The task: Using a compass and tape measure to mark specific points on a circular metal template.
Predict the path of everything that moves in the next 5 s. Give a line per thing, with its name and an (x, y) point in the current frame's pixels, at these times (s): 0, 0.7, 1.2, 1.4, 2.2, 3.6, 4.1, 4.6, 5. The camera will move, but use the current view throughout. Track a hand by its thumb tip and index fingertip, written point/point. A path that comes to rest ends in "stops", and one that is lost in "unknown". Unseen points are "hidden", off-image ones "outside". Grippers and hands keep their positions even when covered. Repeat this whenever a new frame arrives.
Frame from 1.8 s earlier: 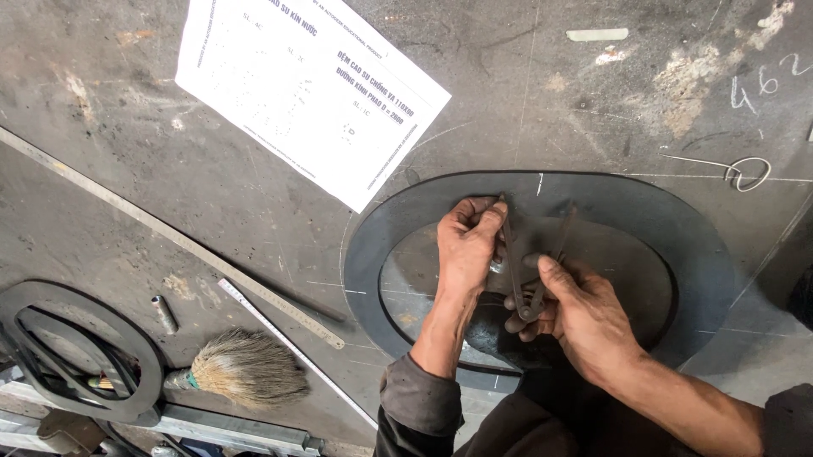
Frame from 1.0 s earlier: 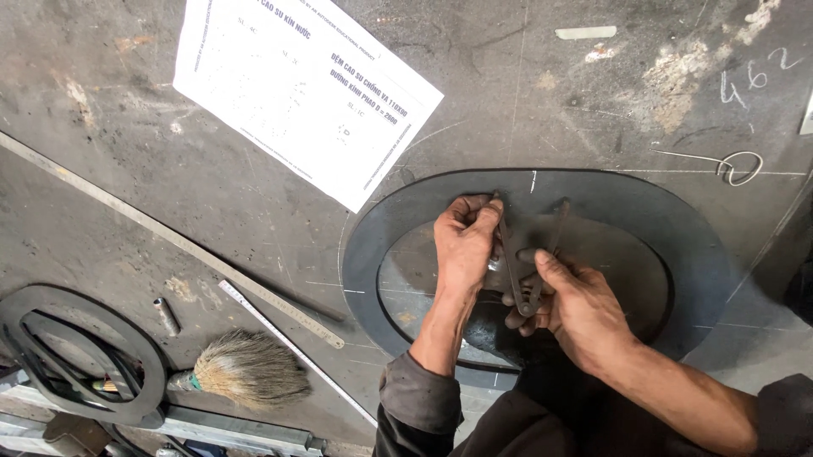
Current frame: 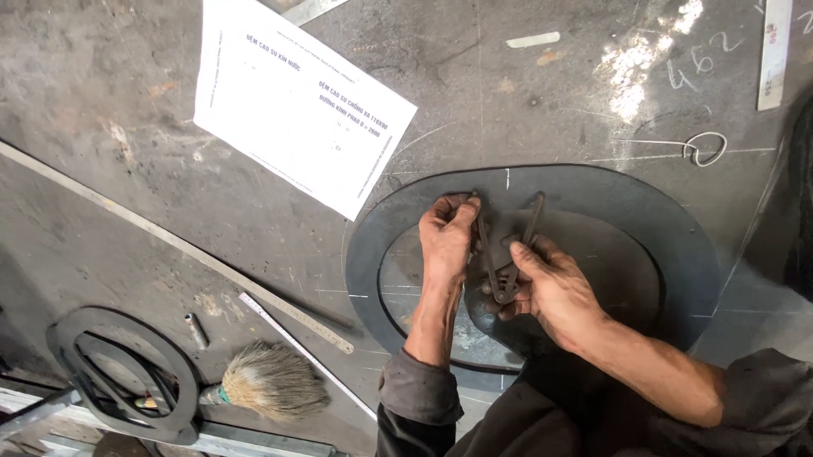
metal divider compass: (506, 254) (501, 255) (495, 274) (507, 272) (541, 247) (493, 253) (499, 248) (513, 241) (498, 247)
white tape measure: (310, 357) (310, 357) (310, 357) (310, 357) (310, 357) (268, 317) (186, 292) (477, 171) (470, 174)
long steel ruler: (178, 242) (178, 242) (178, 242) (178, 242) (178, 242) (139, 258) (135, 198) (52, 300) (52, 300)
left hand: (475, 199)/(478, 202) (465, 201)/(471, 204) (466, 216)/(468, 217) (469, 222)/(471, 221) (506, 217)/(502, 209) (276, 356)/(274, 360) (246, 391)/(235, 373) (509, 187)/(489, 170) (471, 212)/(482, 231)
right hand: (518, 243)/(504, 251) (511, 246)/(501, 253) (508, 262)/(498, 267) (530, 254)/(526, 262) (562, 301)/(543, 269) (508, 307)/(481, 286) (510, 301)/(480, 283) (512, 299)/(496, 286) (508, 295)/(480, 274)

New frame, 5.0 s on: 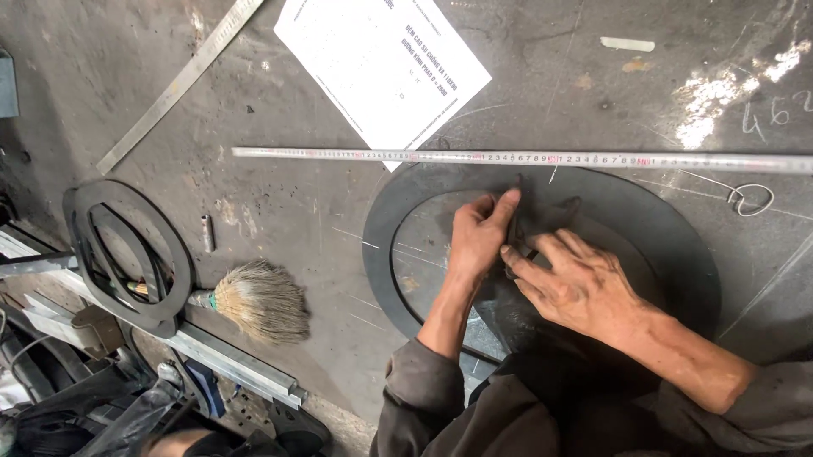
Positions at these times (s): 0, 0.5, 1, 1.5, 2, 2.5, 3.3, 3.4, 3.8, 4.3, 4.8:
white tape measure: (523, 159) (508, 162) (500, 159) (500, 163) stops
left hand: (513, 194)/(515, 217) (513, 194)/(515, 201) (510, 194)/(510, 187) (508, 195)/(508, 189) stops
right hand: (523, 278)/(505, 250) (598, 184)/(611, 162) (627, 194)/(638, 190) (641, 197)/(653, 195) (650, 201)/(657, 202) (661, 214)/(656, 207) (639, 201)/(646, 200) (641, 203)/(649, 202) (640, 202)/(651, 201) (643, 207)/(653, 205) (642, 210)/(647, 201)

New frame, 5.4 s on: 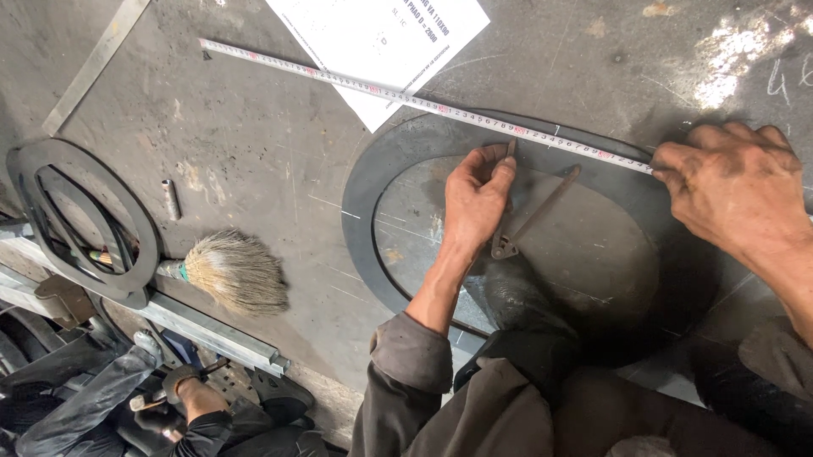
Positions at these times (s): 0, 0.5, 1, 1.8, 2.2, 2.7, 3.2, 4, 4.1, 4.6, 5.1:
metal divider compass: (523, 209) (523, 211) (522, 210) (523, 210) (522, 209) (522, 210) (525, 212) (524, 210) (525, 211) (563, 241) (589, 241)
white tape measure: (508, 128) (508, 130) (507, 128) (511, 129) (511, 128) (511, 128) (511, 128) (515, 131) (515, 132) (541, 111) (541, 111)
left hand: (511, 160)/(509, 153) (510, 159)/(510, 153) (510, 160)/(509, 154) (510, 161)/(510, 154) (512, 160)/(510, 153) (510, 160)/(510, 154) (513, 162)/(512, 153) (514, 161)/(511, 153) (514, 161)/(511, 154) (555, 191)/(553, 177) (584, 187)/(583, 176)
right hand: (663, 173)/(668, 169) (664, 175)/(668, 168) (667, 174)/(669, 171) (668, 173)/(667, 168) (667, 172)/(671, 164) (665, 172)/(670, 164) (670, 173)/(670, 165) (667, 170)/(672, 165) (669, 169)/(676, 165) (670, 198)/(691, 193) (639, 223)/(628, 231)

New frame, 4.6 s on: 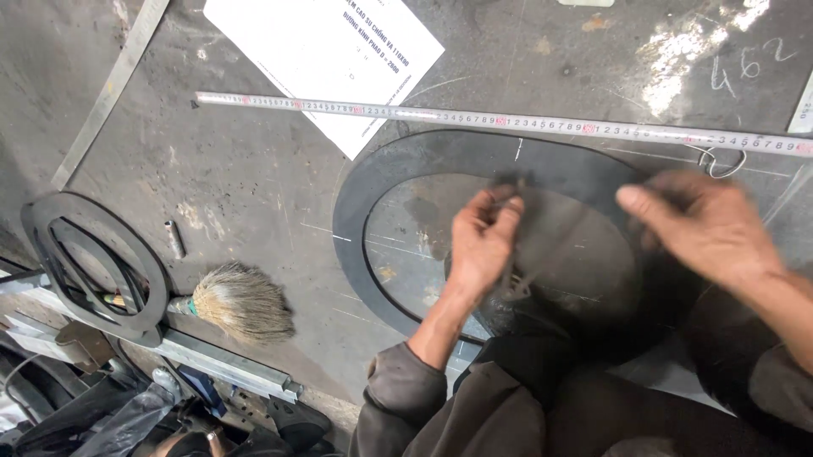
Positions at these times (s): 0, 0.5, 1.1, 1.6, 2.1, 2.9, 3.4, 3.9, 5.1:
metal divider compass: (531, 248) (557, 245) (558, 242) (556, 241) (555, 241) (561, 242) (564, 244) (544, 251) (498, 233)
left hand: (517, 202)/(516, 188) (544, 195)/(544, 185) (544, 193)/(544, 181) (542, 192)/(544, 182) (543, 191)/(542, 180) (545, 192)/(538, 182) (547, 195)/(539, 185) (526, 206)/(521, 191) (470, 190)/(469, 181)
right hand: (625, 199)/(648, 191) (600, 225)/(595, 233) (601, 222)/(594, 231) (599, 222)/(593, 230) (597, 222)/(592, 227) (602, 213)/(595, 217) (603, 215)/(599, 216) (590, 221)/(587, 226) (532, 195)/(530, 199)

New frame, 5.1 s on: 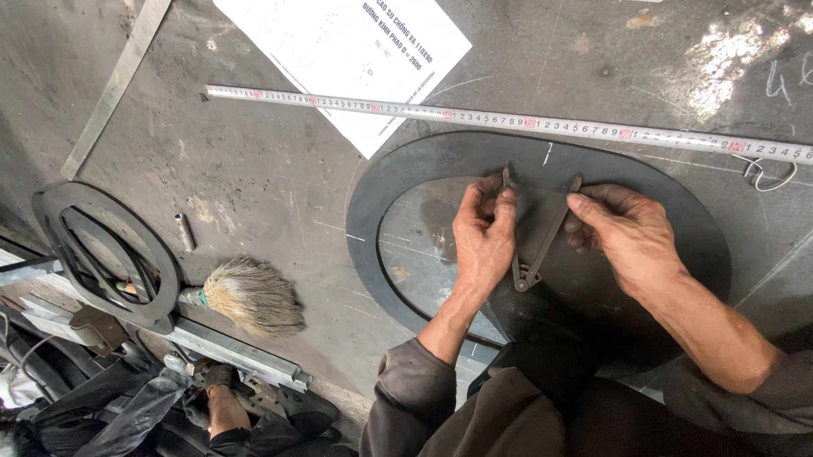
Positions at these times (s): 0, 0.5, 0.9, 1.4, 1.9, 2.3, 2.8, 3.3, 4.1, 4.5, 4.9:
white tape measure: (511, 122) (511, 122) (511, 122) (511, 122) (513, 115) (510, 144) stops
right hand: (575, 199)/(571, 203) (576, 199)/(575, 200) (578, 200)/(577, 202) (578, 199)/(578, 201) (660, 149)/(682, 137) (633, 174)/(643, 175) (634, 181)/(649, 176) (638, 180)/(649, 178) (624, 178)/(635, 179) (629, 180)/(639, 179) (633, 183)/(642, 182)

